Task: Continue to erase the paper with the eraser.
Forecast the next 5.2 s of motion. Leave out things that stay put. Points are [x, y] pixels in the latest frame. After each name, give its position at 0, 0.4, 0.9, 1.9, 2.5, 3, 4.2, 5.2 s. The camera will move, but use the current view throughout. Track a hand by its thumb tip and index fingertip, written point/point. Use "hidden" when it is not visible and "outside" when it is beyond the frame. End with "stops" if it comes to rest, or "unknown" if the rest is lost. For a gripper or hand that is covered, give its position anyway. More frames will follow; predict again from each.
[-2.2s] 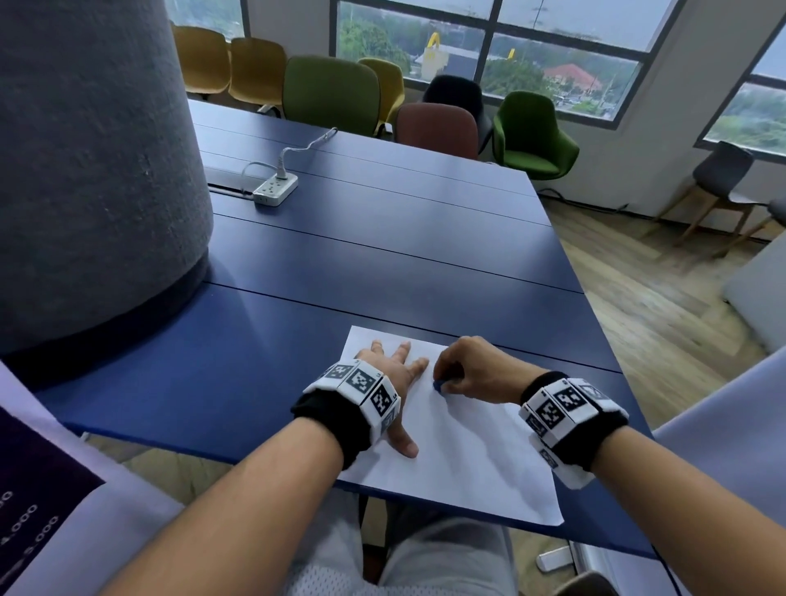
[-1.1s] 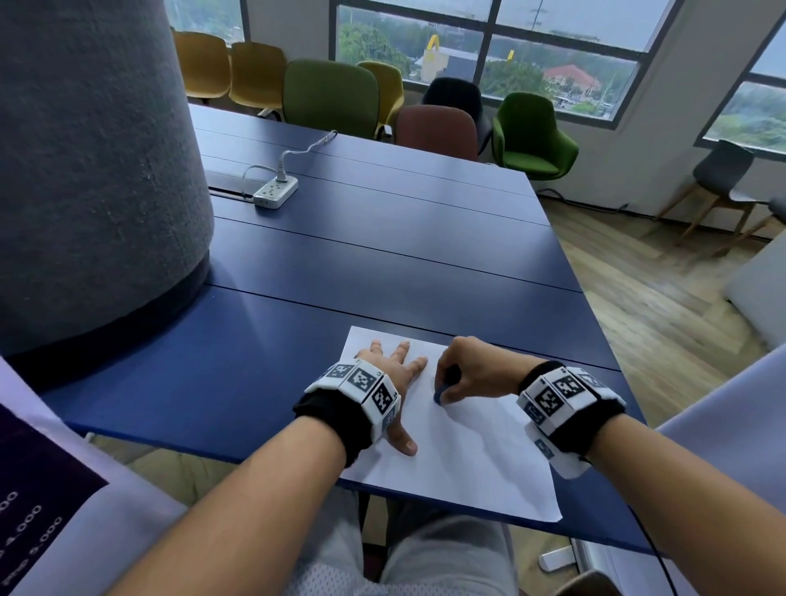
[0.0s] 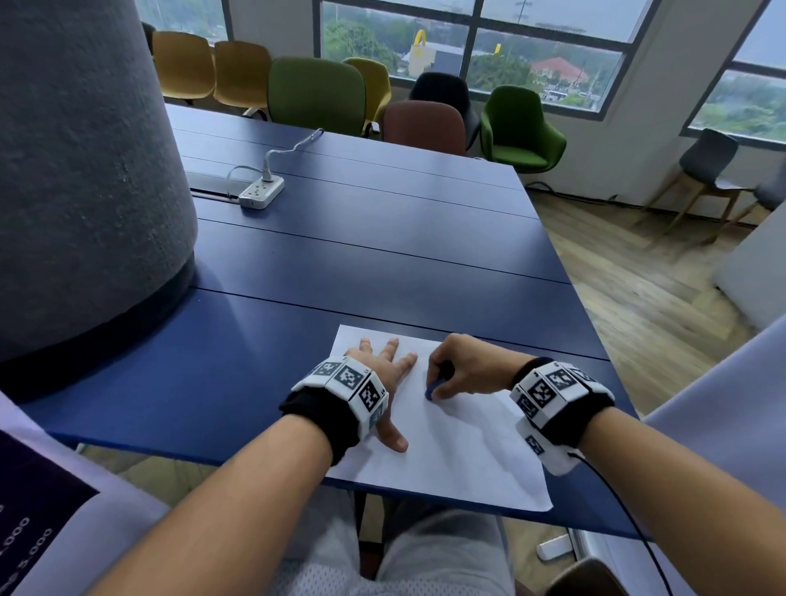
small blue eraser: [431, 390] [428, 383] [441, 426] [450, 445] [446, 442] [437, 398] [445, 367] [448, 374]
left hand: [400, 451]/[414, 352] [400, 450]/[415, 352] [400, 451]/[414, 351] [400, 453]/[419, 355] [402, 452]/[419, 354] [402, 452]/[418, 355] [416, 445]/[427, 351] [416, 444]/[428, 351]
right hand: [433, 397]/[433, 391] [431, 392]/[430, 387] [446, 433]/[439, 429] [452, 453]/[448, 445] [451, 453]/[448, 445] [440, 405]/[442, 401] [442, 365]/[453, 366] [445, 375]/[450, 371]

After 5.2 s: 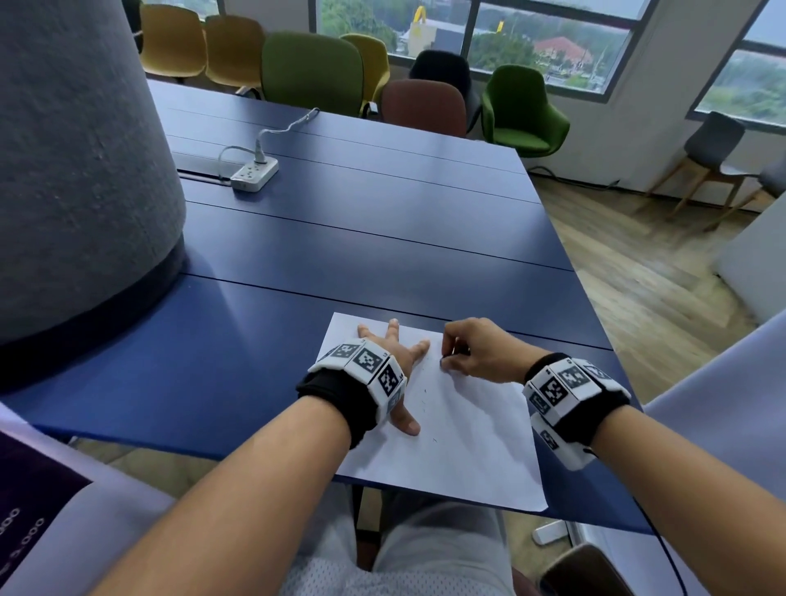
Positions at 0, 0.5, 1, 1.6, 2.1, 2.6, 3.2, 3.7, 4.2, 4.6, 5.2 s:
small blue eraser: [446, 364] [444, 363] [446, 396] [434, 386] [436, 378] [447, 423] [445, 421] [443, 416] [450, 431] [452, 400] [447, 414]
right hand: [442, 364]/[448, 360] [441, 365]/[446, 360] [445, 396]/[451, 391] [435, 390]/[437, 383] [432, 383]/[435, 374] [447, 425]/[450, 421] [448, 426]/[449, 420] [445, 420]/[444, 417] [452, 433]/[454, 430] [451, 403]/[456, 400] [446, 415]/[454, 408]

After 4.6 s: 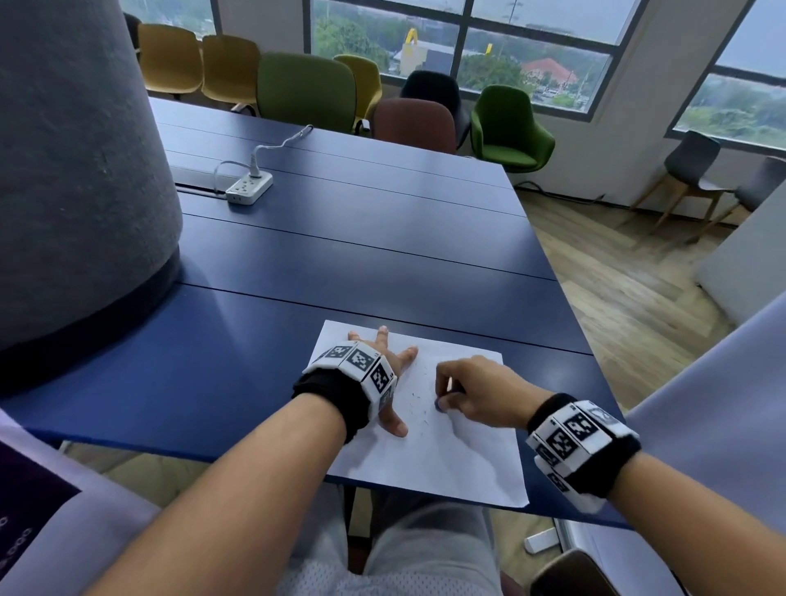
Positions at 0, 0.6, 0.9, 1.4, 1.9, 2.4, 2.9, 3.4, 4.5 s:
small blue eraser: [440, 403] [434, 416] [435, 399] [441, 381] [444, 376] [452, 362] [439, 375] [440, 380] [443, 424]
right hand: [439, 406]/[443, 403] [434, 418]/[442, 410] [434, 401]/[443, 396] [436, 381]/[449, 377] [439, 376]/[450, 373] [446, 362]/[456, 358] [436, 376]/[444, 376] [437, 384]/[447, 381] [442, 428]/[443, 423]

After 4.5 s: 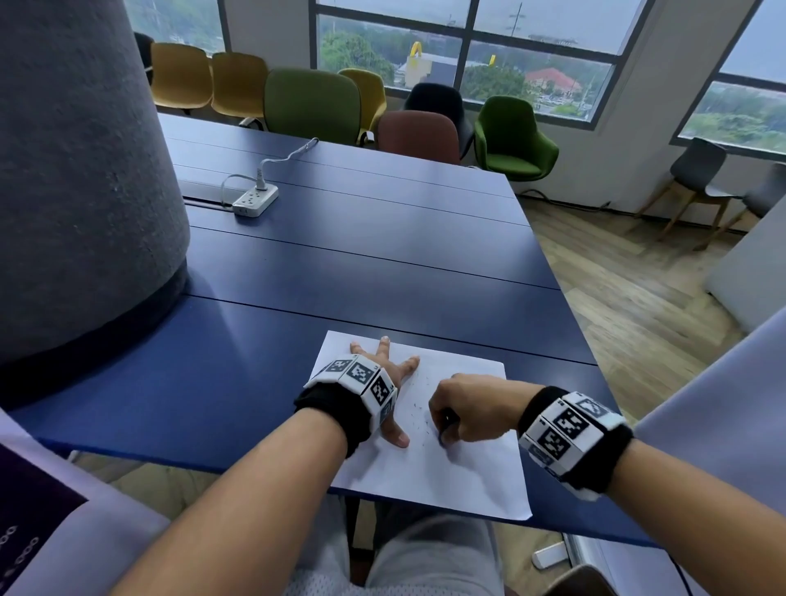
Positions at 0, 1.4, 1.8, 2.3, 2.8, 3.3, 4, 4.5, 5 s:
small blue eraser: [445, 435] [441, 413] [442, 399] [451, 383] [456, 372] [442, 386] [444, 385] [446, 423] [443, 411]
right hand: [443, 439]/[445, 434] [440, 416]/[444, 410] [441, 403]/[449, 399] [448, 386]/[459, 385] [453, 374]/[461, 374] [440, 387]/[450, 386] [443, 386]/[446, 385] [444, 425]/[447, 420] [442, 414]/[447, 409]

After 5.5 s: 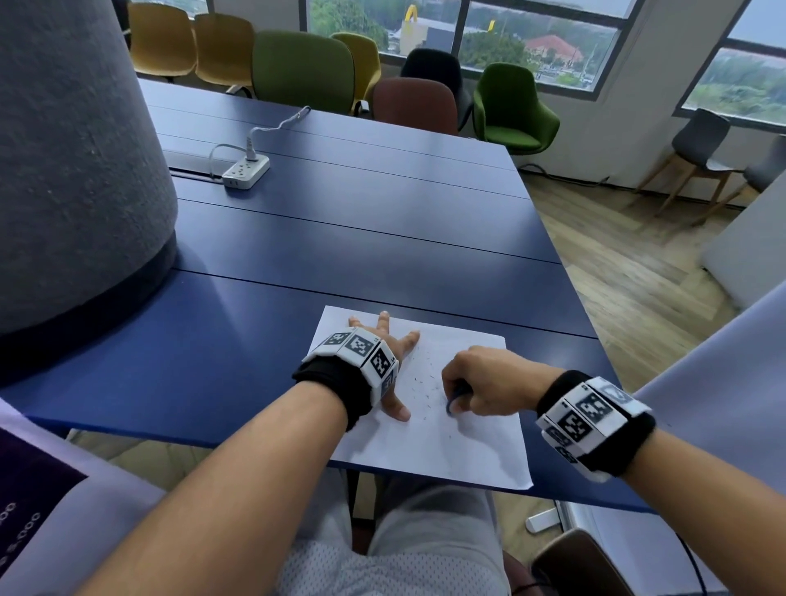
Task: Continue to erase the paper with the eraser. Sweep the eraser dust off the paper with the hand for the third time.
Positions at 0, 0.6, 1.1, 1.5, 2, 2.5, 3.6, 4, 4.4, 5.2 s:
small blue eraser: [452, 404] [447, 358] [504, 463] [517, 476] stops
left hand: [403, 421]/[416, 329] [403, 422]/[414, 330] [407, 422]/[395, 334] [510, 481]/[466, 461] [467, 435]/[430, 401] [378, 377]/[321, 343] [533, 439]/[493, 388] [375, 379]/[326, 340] [489, 416]/[475, 372] [390, 424]/[375, 370]
right hand: [454, 411]/[456, 406] [445, 364]/[451, 360] [486, 468]/[495, 468] [495, 475]/[503, 479] [491, 476]/[506, 482] [487, 474]/[501, 480] [491, 473]/[486, 454] [487, 472]/[495, 470] [489, 474]/[502, 474] [488, 473]/[500, 481]

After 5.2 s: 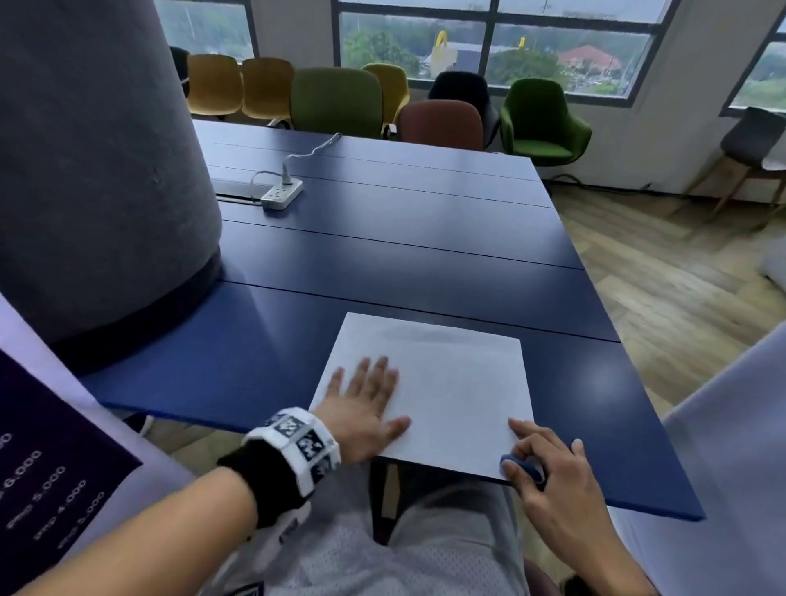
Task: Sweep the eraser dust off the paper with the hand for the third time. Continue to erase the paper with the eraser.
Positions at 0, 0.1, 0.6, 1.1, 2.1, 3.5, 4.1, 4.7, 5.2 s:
small blue eraser: [522, 467] [521, 466] [519, 465] [488, 361] [470, 382] [470, 392] [470, 406] [471, 381] [470, 360]
left hand: [404, 418]/[392, 369] [364, 399]/[343, 355] [458, 430]/[451, 357] [451, 436]/[451, 343] [453, 434]/[456, 340] stops
right hand: [498, 467]/[508, 473] [498, 466]/[507, 470] [496, 466]/[508, 472] [485, 366]/[485, 366] [472, 389]/[470, 383] [470, 405]/[473, 397] [470, 421]/[472, 411] [471, 392]/[476, 384] [471, 371]/[475, 365]

